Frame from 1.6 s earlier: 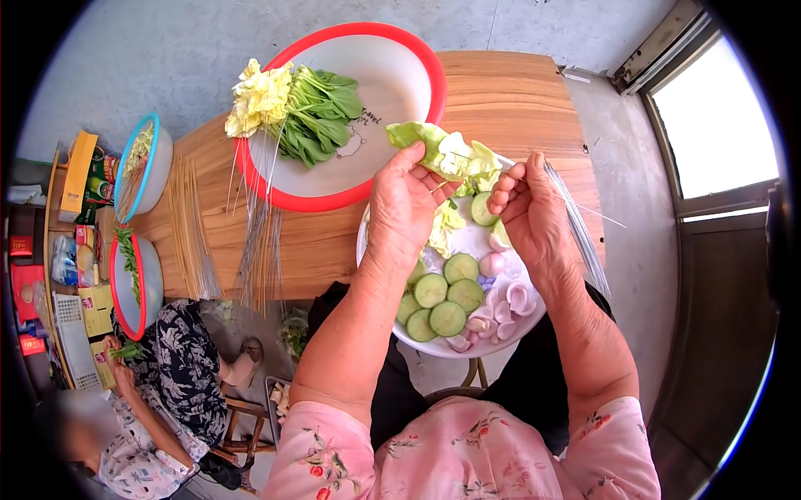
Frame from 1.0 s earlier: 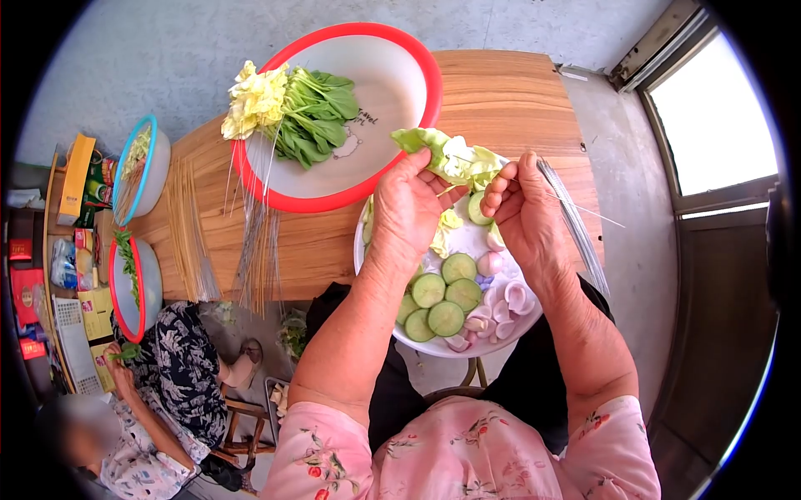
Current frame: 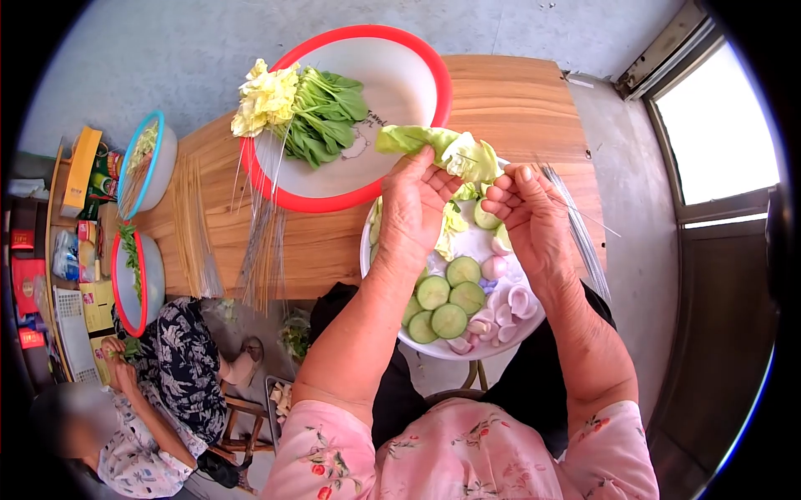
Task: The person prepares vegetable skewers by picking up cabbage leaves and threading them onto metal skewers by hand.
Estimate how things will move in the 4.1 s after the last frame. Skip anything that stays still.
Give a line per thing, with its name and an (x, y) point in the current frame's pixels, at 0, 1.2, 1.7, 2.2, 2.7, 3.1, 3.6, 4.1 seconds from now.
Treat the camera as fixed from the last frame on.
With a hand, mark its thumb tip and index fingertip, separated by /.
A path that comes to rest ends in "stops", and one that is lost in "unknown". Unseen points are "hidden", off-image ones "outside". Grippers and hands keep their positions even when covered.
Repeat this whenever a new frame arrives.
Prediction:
large green and yellow cabbage leaves: (446, 151) (444, 154) (447, 154) (447, 161) (455, 161) (458, 159) (450, 150) (384, 133)
thin metal skewer: (536, 192) (556, 195) (554, 196) (550, 195) (527, 185) (521, 182) (510, 179) (496, 175)
left hand: (426, 147)/(440, 139) (418, 146)/(405, 127) (422, 142)/(415, 132) (392, 138)/(407, 139) (393, 139)/(417, 136) (401, 141)/(425, 135) (430, 139)/(440, 129) (406, 142)/(374, 116)

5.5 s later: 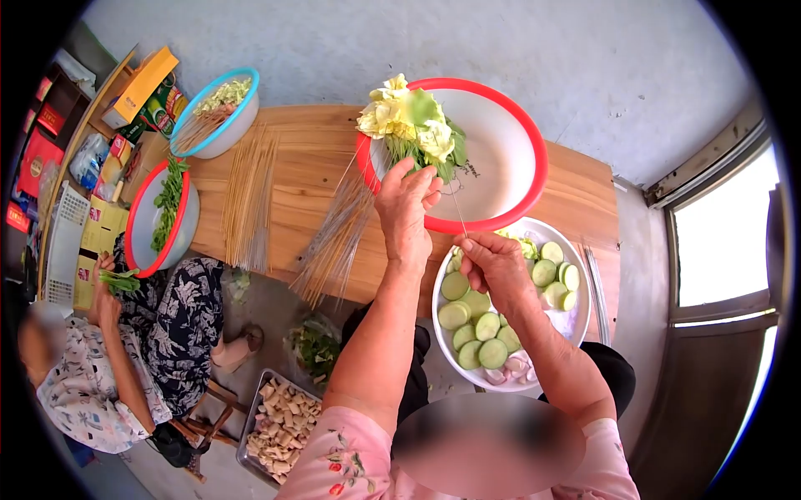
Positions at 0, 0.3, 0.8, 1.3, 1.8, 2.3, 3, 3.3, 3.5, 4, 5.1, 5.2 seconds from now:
large green and yellow cabbage leaves: (425, 122) (402, 100) (391, 101) stops
thin metal skewer: (456, 203) (400, 173) (373, 172) hidden hidden hidden hidden hidden hidden hidden hidden hidden
left hand: (426, 172)/(412, 162) (366, 174)/(358, 168) (332, 180)/(326, 173) (359, 201)/(352, 192) (502, 338)/(501, 324) (496, 354)/(496, 341) (494, 351)/(495, 338) (501, 355)/(500, 342) (503, 355)/(502, 344) (512, 364)/(511, 354) (502, 402)/(511, 397) (504, 397)/(511, 396)
right hand: (466, 239)/(456, 242) (410, 185)/(402, 190) (381, 167)/(373, 179) (439, 307)/(430, 311) (501, 399)/(492, 400) (533, 395)/(523, 394) (590, 366)/(587, 364) (598, 354)/(596, 349) (600, 349)/(596, 347) (603, 351)/(600, 350) (642, 391)/(641, 391) (631, 394)/(631, 394)

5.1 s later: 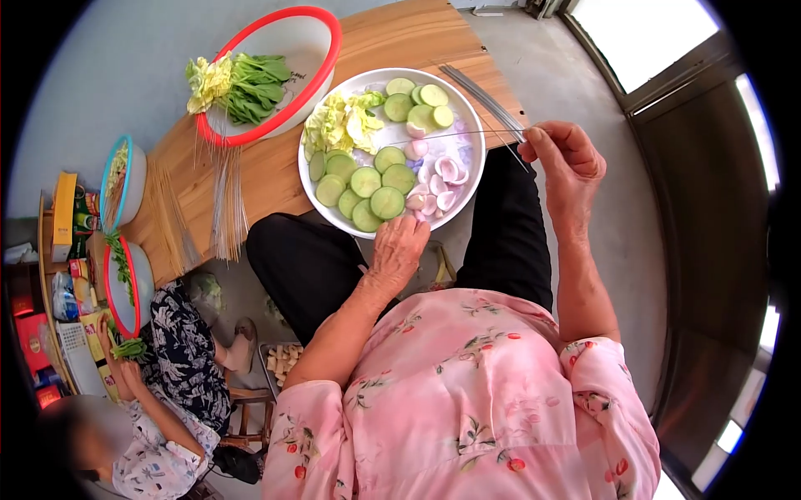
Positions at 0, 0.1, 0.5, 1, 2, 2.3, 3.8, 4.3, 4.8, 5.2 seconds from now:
thin metal skewer: (488, 131) (473, 140) (458, 145) (482, 160) (470, 147) (444, 174) (435, 152) (445, 153) (455, 151) (445, 154)
pale yellow cabbage leaf: hidden hidden hidden hidden (352, 177) (350, 183) (359, 181) (350, 183) (349, 181) (366, 169)
left hand: (418, 243)/(422, 232) (417, 238)/(422, 231) (431, 235)/(432, 231) (430, 214)/(427, 212) (339, 172)/(337, 164) (341, 177)/(339, 169) (353, 179)/(351, 170) (343, 180)/(339, 171) (334, 177)/(335, 171) (359, 184)/(356, 178)
right hand: (537, 130)/(538, 132) (514, 138)/(519, 138) (485, 139)/(490, 135) (464, 158)/(470, 157) (478, 145)/(467, 151) (440, 167)/(433, 172) (435, 138)/(430, 155) (461, 137)/(448, 151) (476, 139)/(464, 148) (471, 136)/(459, 149)

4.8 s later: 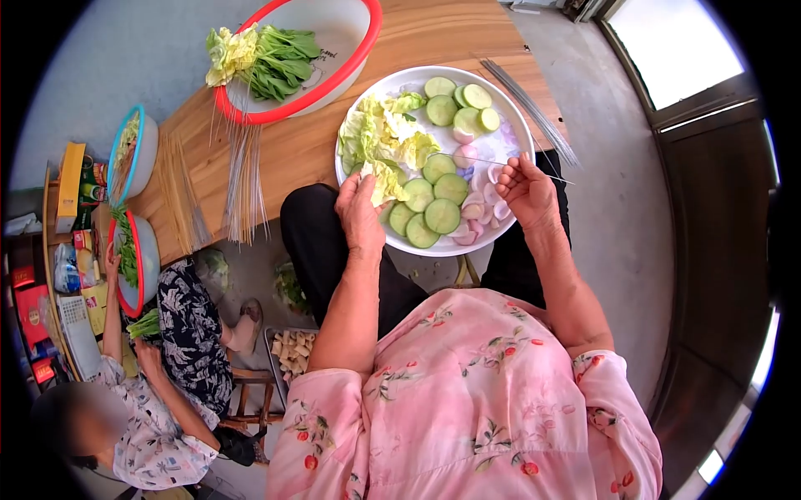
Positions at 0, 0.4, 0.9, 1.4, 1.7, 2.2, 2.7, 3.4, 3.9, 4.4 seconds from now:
thin metal skewer: (501, 164) (493, 168) (466, 210) (476, 213) (481, 200) (518, 184) (519, 187) (507, 181) (501, 181) (494, 180)
pale yellow cabbage leaf: (386, 181) (406, 170) (400, 178) (401, 187) (397, 186) (401, 188) (406, 190) stops
left hand: (370, 176)/(371, 168) (396, 187)/(393, 178) (408, 180)/(398, 165) (388, 172)/(388, 163) (388, 175)/(386, 162) (392, 178)/(388, 162) (397, 181)/(392, 164) (406, 186)/(402, 171) (401, 184)/(403, 172) (395, 184)/(399, 170)
right hand: (524, 154)/(512, 162) (523, 154)/(509, 166) (447, 202)/(451, 197) (454, 207)/(455, 207) (486, 200)/(480, 207) (530, 175)/(511, 185) (522, 175)/(505, 185) (529, 163)/(510, 180) stops

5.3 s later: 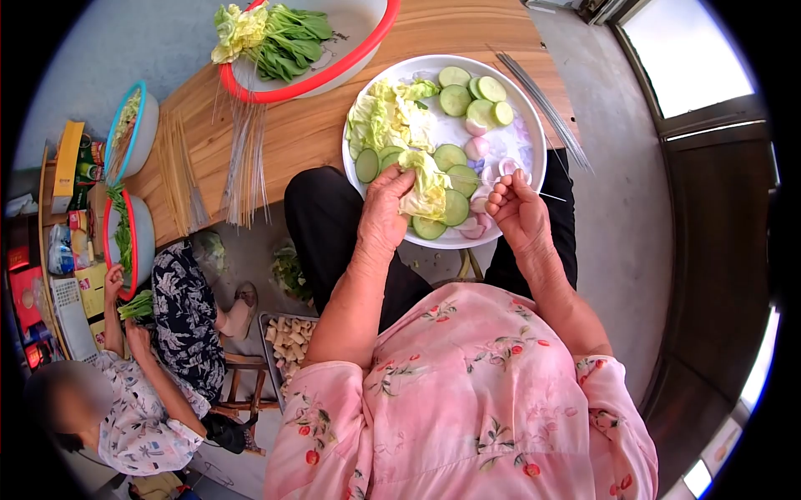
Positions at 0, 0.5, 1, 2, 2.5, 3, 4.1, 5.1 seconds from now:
thin metal skewer: (493, 184) (502, 168) (518, 170) (500, 187) (502, 189) (493, 187) (493, 188) (482, 191)
pale yellow cabbage leaf: (424, 185) (428, 203) (421, 192) (400, 176) (403, 173) (406, 175) (408, 178) (415, 168)
left hand: (412, 168)/(421, 160) (420, 175)/(421, 173) (419, 199)/(413, 175) (389, 168)/(387, 154) (402, 181)/(392, 153) (406, 180)/(400, 155) (405, 186)/(407, 159) (397, 165)/(397, 149)
right hand: (520, 170)/(506, 180) (532, 167)/(518, 172) (551, 168)/(536, 174) (537, 176)/(518, 187) (536, 178)/(519, 189) (530, 178)/(516, 189) (526, 177)/(513, 189) (505, 180)/(488, 188)

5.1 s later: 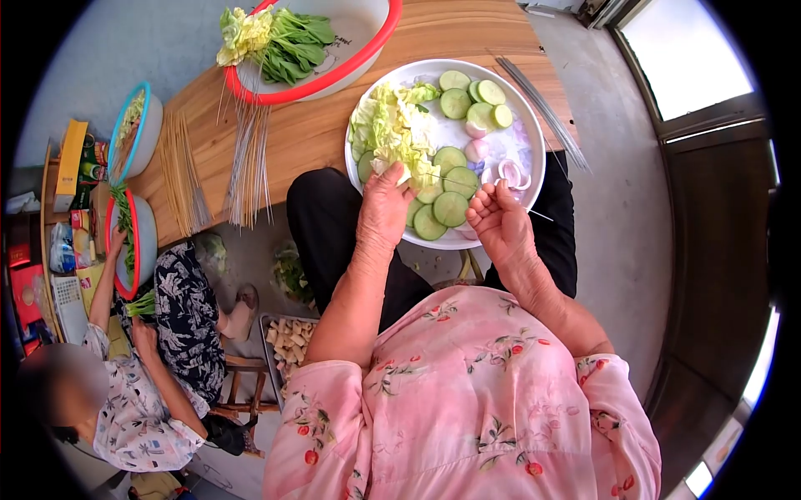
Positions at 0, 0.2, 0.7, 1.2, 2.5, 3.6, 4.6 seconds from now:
thin metal skewer: (482, 191) (482, 190) (480, 196) (477, 204) (448, 236) (443, 225) (454, 219)
left hand: (398, 166)/(398, 151) (398, 168)/(397, 150) (402, 168)/(404, 158) (419, 175)/(417, 165) (418, 168)/(422, 168) (421, 179)/(418, 166) (403, 160)/(399, 155)
right hand: (504, 180)/(487, 188) (503, 180)/(483, 187) (494, 184)/(472, 188) (480, 195)/(463, 192) (443, 229)/(429, 215) (449, 234)/(441, 232) (463, 228)/(455, 233)

